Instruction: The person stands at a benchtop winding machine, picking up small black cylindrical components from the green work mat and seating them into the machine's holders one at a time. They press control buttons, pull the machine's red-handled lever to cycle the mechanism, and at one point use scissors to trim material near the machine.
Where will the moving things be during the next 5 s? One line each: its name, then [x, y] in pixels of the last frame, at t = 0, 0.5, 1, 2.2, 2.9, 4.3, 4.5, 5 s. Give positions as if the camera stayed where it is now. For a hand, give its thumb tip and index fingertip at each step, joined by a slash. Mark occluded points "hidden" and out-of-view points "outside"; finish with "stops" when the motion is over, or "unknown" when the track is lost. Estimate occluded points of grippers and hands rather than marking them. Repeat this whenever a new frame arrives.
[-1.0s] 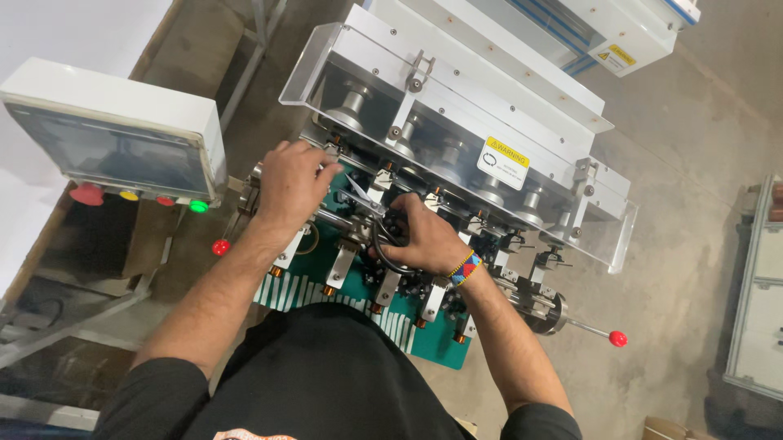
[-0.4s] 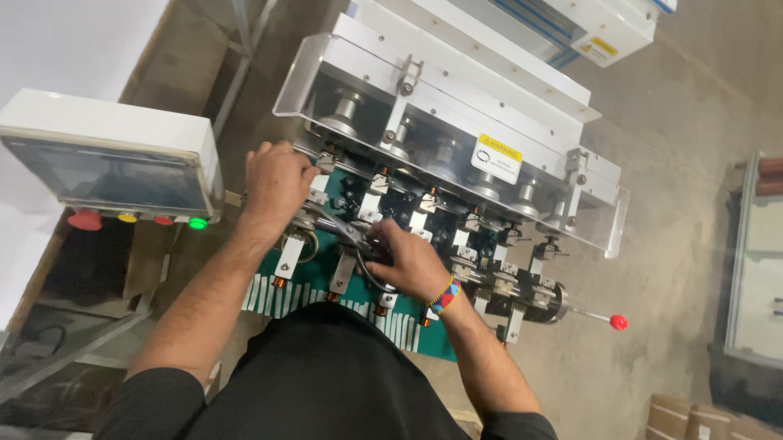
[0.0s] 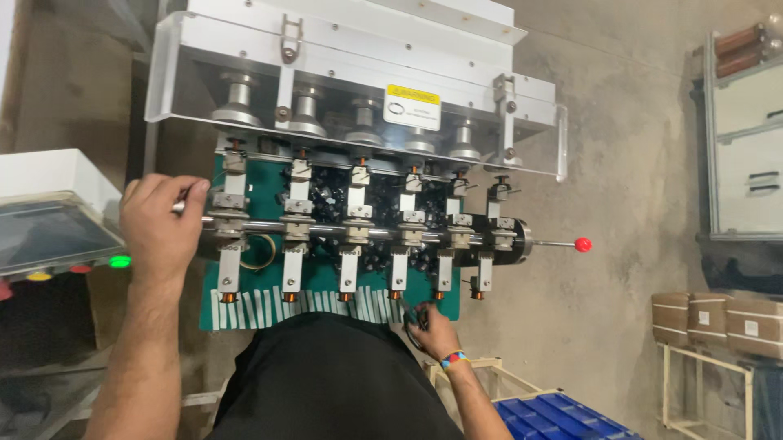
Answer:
black-handled scissors: [412, 320] hidden hidden hidden hidden [450, 253] stops
lever with red ball knob: [179, 208] [162, 290] stops
black bobbin with copper winding: [477, 295] [477, 295] hidden [399, 351] [368, 345] [379, 336] [381, 333] [389, 332]
white tape strip: hidden hidden hidden [402, 310] [402, 310] [387, 299] [372, 340] [372, 329]
left hand: [207, 186]/[202, 187] [427, 301]/[427, 288] [495, 279]/[493, 272] [387, 353]/[399, 340] [359, 346]/[364, 325] [372, 342]/[361, 316] [374, 338]/[373, 309] [376, 349]/[390, 328]
right hand: [411, 325]/[420, 307] [422, 242]/[439, 226] [418, 339]/[417, 331] [402, 325]/[399, 352] [381, 342]/[381, 338] [387, 306]/[387, 302] [385, 341]/[383, 329] [384, 328]/[385, 318]

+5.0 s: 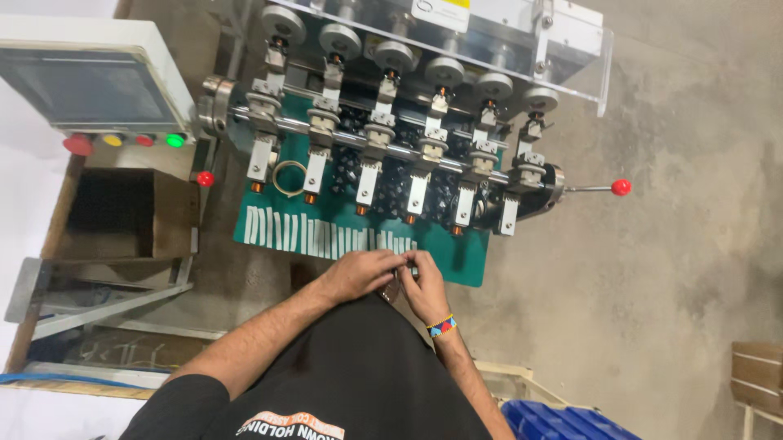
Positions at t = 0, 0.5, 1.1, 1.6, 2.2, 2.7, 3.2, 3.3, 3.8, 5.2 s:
black bobbin with copper winding: [404, 260] [384, 251] [417, 256] [409, 267] [381, 268] [389, 267] [420, 268] [435, 267] hidden [454, 258]
black bobbin with copper winding: [458, 230] [458, 230] [458, 230] [458, 230] [458, 230] [458, 230] [458, 230] [458, 230] [458, 230] [387, 240]
white tape strip: [391, 266] [391, 256] [418, 258] [402, 267] [395, 268] [389, 268] [417, 268] [433, 267] hidden [454, 258]
left hand: [390, 278]/[406, 258] [383, 261]/[387, 239] [399, 260]/[406, 251] [396, 273]/[403, 255] [382, 280]/[392, 235] [381, 274]/[384, 255] [389, 255]/[388, 243] [409, 256]/[409, 239] [468, 253]/[469, 248] [387, 251]/[390, 232]
right hand: [401, 265]/[404, 257] [396, 269]/[396, 266] [428, 262]/[426, 257] [417, 258]/[417, 243] [393, 262]/[395, 258] [387, 278]/[391, 261] [412, 273]/[419, 262] [425, 268]/[431, 259] [442, 267]/[445, 259] [400, 273]/[400, 276]

